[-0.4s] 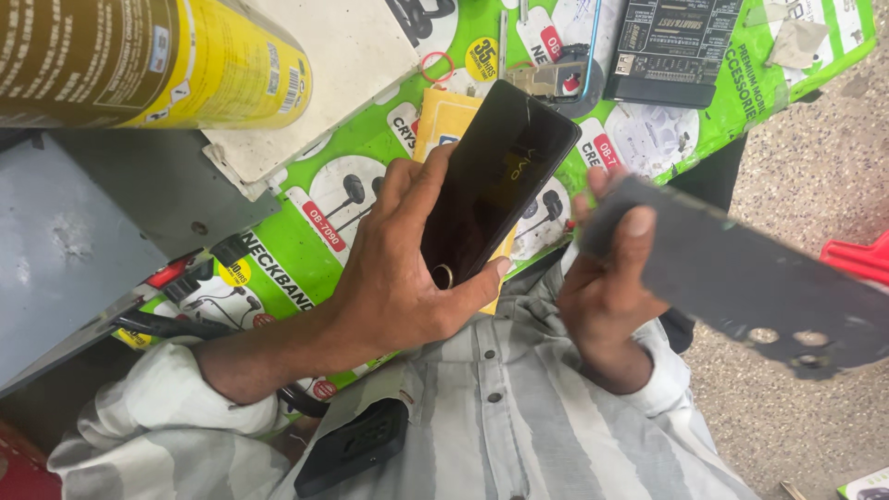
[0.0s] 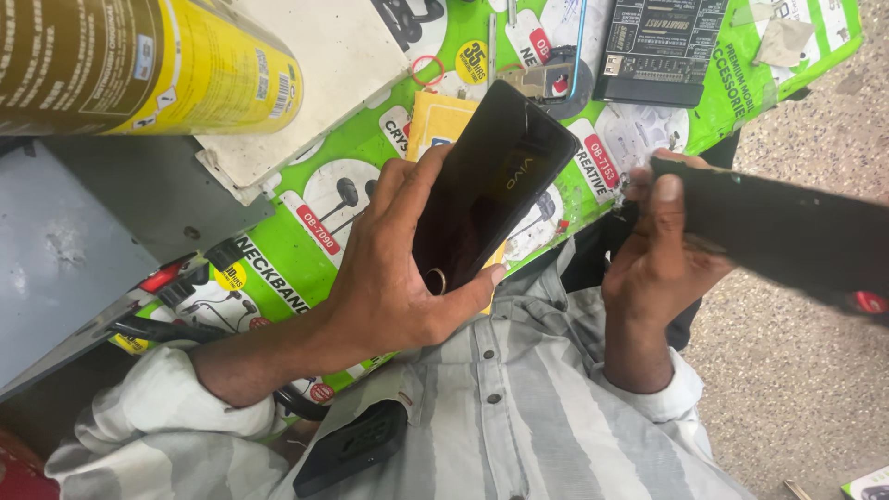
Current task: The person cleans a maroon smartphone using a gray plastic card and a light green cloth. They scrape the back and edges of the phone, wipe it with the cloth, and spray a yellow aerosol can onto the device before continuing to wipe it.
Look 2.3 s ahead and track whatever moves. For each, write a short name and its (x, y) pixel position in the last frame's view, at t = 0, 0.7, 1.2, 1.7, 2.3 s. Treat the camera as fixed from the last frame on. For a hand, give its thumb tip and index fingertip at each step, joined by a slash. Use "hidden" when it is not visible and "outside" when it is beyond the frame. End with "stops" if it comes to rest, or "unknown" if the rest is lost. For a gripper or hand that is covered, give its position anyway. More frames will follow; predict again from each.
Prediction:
maroon Vivo smartphone: (490, 183) (414, 206) (445, 185) (425, 193) (408, 181)
gray plastic phone back panel: (785, 236) (660, 25) (618, 7) stops
left hand: (490, 276)/(449, 142) (450, 271)/(348, 139) (459, 240)/(402, 143) (440, 216)/(397, 140) (419, 175)/(387, 125)
right hand: (670, 181)/(698, 162) (620, 116)/(753, 37) (654, 117)/(692, 97) outside outside

